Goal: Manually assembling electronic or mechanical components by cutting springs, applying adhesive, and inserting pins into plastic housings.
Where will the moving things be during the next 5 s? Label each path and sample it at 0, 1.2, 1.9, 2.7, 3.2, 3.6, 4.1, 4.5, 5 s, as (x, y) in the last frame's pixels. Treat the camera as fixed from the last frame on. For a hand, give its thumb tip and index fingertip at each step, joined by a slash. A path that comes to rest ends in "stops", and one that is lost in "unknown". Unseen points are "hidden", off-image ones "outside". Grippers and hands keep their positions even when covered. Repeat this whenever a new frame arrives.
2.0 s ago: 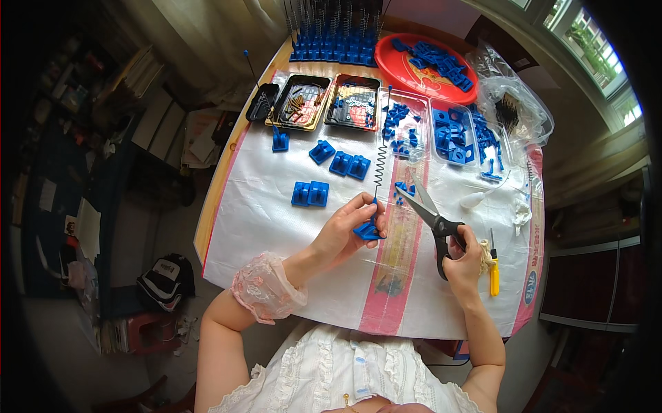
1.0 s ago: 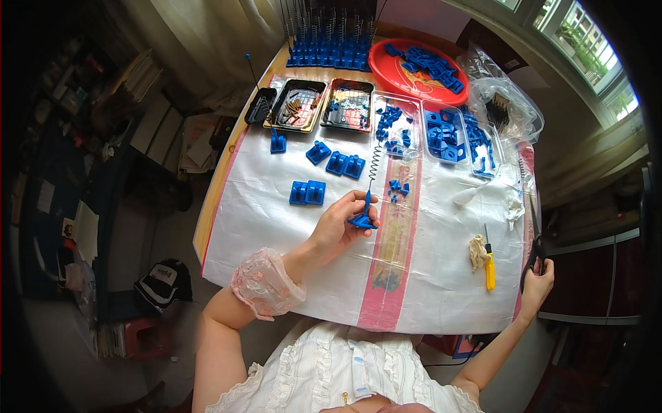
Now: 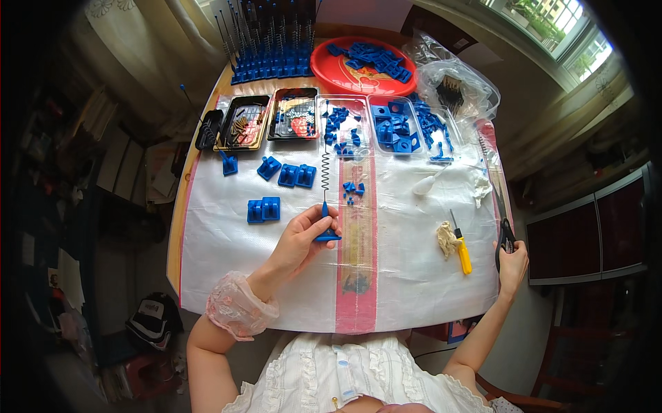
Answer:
blue base with coiled antenna: (326, 226) (335, 237) (332, 235) (339, 233) (342, 238) (335, 238) (332, 237) (332, 236) (199, 187)
crumpled beige rag: (446, 240) (446, 240) (433, 229) (368, 211) (369, 210) (363, 213) (358, 217) (407, 217) (411, 221)
left hand: (330, 215)/(338, 214) (335, 224)/(347, 218) (336, 221)/(344, 214) (340, 228)/(351, 212) (345, 234)/(348, 222) (342, 234)/(346, 215) (337, 228)/(342, 214) (333, 226)/(337, 214) (197, 184)/(196, 179)
right hand: (497, 244)/(512, 247) (494, 235)/(503, 230) (434, 229)/(435, 221) (372, 223)/(363, 210) (376, 233)/(360, 216) (375, 232)/(360, 213) (370, 237)/(352, 220) (412, 233)/(399, 218) (414, 235)/(407, 223)

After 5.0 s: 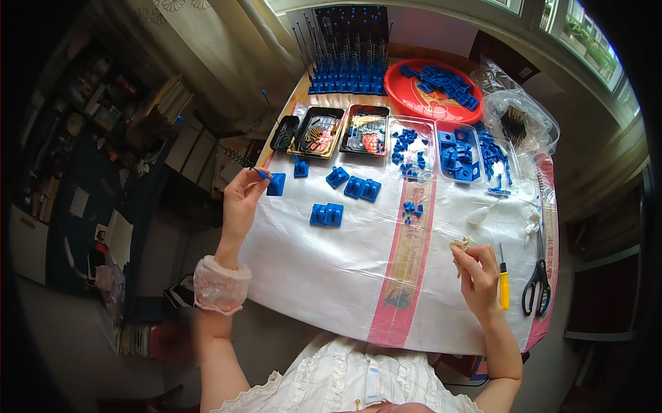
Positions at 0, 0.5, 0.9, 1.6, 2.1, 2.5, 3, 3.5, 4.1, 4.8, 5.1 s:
blue base with coiled antenna: (273, 183) (288, 169) stops
crumpled beige rag: (460, 247) (457, 246) (469, 259) (475, 261) stops
blue plastic swivel base: (334, 215) (334, 215) (334, 215) (334, 215) (364, 234) (374, 237) (378, 236) (375, 237) (380, 241) (384, 244) (385, 245)
black coiled spring wire: hidden hidden hidden hidden hidden hidden hidden (527, 143) (543, 184) (404, 191) (398, 196)
left hand: (269, 180)/(269, 175) (283, 166)/(284, 160) (280, 169)/(277, 162) (334, 222)/(330, 203) (366, 233)/(365, 226) (375, 237)/(376, 231) (375, 238)/(377, 231) (373, 241)/(375, 231) (376, 243)/(382, 234) stops
right hand: (461, 262)/(456, 248) (457, 259)/(454, 249) (473, 257)/(472, 247) (499, 242)/(501, 238) (522, 238)/(525, 234) (527, 155)/(527, 154) (518, 141)/(524, 139) (535, 149)/(535, 152) (551, 200)/(548, 199) (388, 231)/(388, 229) (388, 232)/(388, 230)

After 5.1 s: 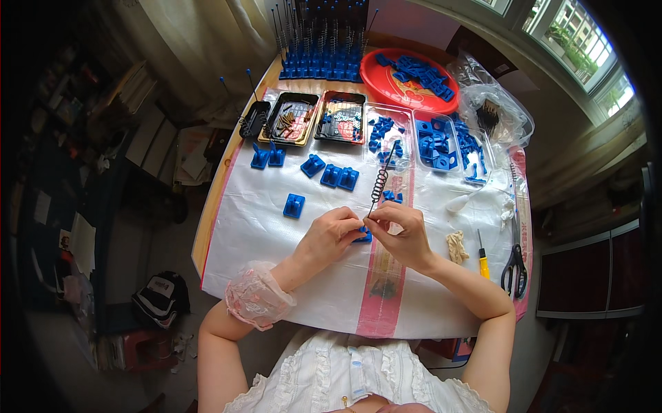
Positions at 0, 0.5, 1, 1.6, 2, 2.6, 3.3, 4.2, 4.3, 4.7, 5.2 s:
black coiled spring wire: (380, 185) (372, 207) (366, 215) (361, 207) (368, 213) (406, 194) (397, 213) (399, 200) (395, 201) (394, 198) (382, 209)

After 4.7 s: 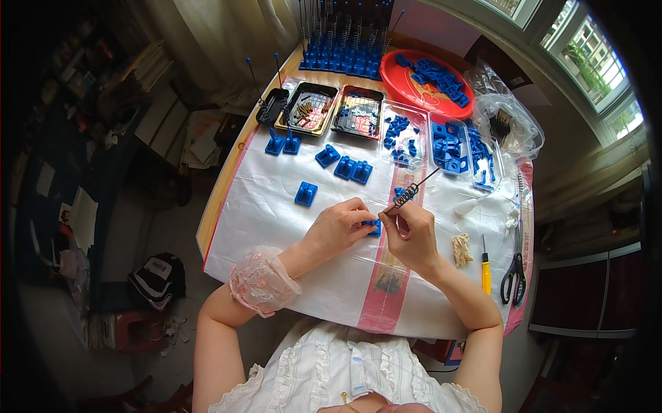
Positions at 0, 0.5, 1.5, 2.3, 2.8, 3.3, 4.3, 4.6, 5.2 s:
black coiled spring wire: (407, 194) (394, 205) (523, 188) hidden hidden hidden hidden hidden hidden
black coiled spring wire: hidden hidden hidden hidden hidden (509, 130) (526, 193) (498, 237) (420, 189)
right hand: (382, 214)/(386, 215) (381, 221)/(384, 220) (522, 214)/(526, 217) (510, 141)/(514, 141) (506, 143)/(509, 138) (515, 133)/(516, 135) (533, 220)/(538, 218) (439, 224)/(439, 223) (380, 214)/(381, 217)

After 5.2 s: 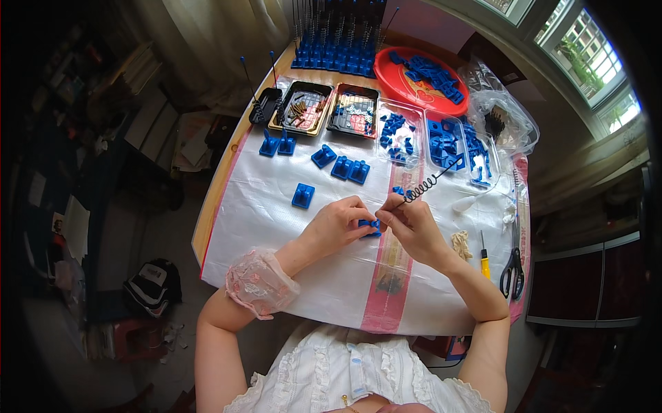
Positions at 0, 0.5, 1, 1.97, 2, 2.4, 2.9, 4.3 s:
blue plastic swivel base: (372, 227) (368, 228) (372, 226) (366, 215) (364, 214) (281, 169) (285, 167) (287, 166)
black coiled spring wire: (420, 188) (395, 210) (397, 202) (402, 162) (400, 157) (275, 116) (274, 119) (288, 115)
left hand: (371, 231)/(373, 223) (368, 229)/(371, 220) (371, 229)/(372, 220) (371, 215)/(369, 207) (368, 212)/(366, 203) (282, 166)/(278, 160) stops
right hand: (380, 214)/(381, 217) (375, 221)/(378, 220) (381, 220)/(384, 214) (380, 200)/(383, 199) (377, 192)/(381, 192) (276, 143)/(281, 144) (277, 139)/(281, 140) (284, 139)/(288, 140)

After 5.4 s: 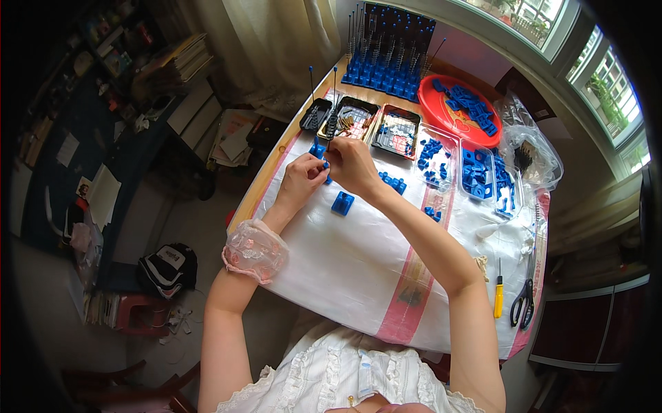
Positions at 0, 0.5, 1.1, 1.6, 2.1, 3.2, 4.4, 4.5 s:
blue plastic swivel base: (327, 177) (327, 178) (324, 178) (328, 174) (368, 220) (410, 243) stops
black coiled spring wire: (340, 129) (321, 135) (329, 128) (358, 81) (501, 213) (498, 249) (506, 292) (506, 291)
left hand: (326, 170)/(324, 165) (325, 170)/(321, 162) (325, 170)/(320, 165) (326, 170)/(319, 168) (365, 218)/(360, 210) (423, 224)/(422, 219) (435, 266)/(441, 271) (434, 266)/(440, 271)
right hand: (330, 154)/(331, 154) (324, 151)/(328, 152) (325, 153)/(329, 154) (335, 120)/(339, 123) (459, 234)/(462, 237) (460, 256)/(462, 259) (461, 276)/(467, 276) (461, 276)/(467, 275)

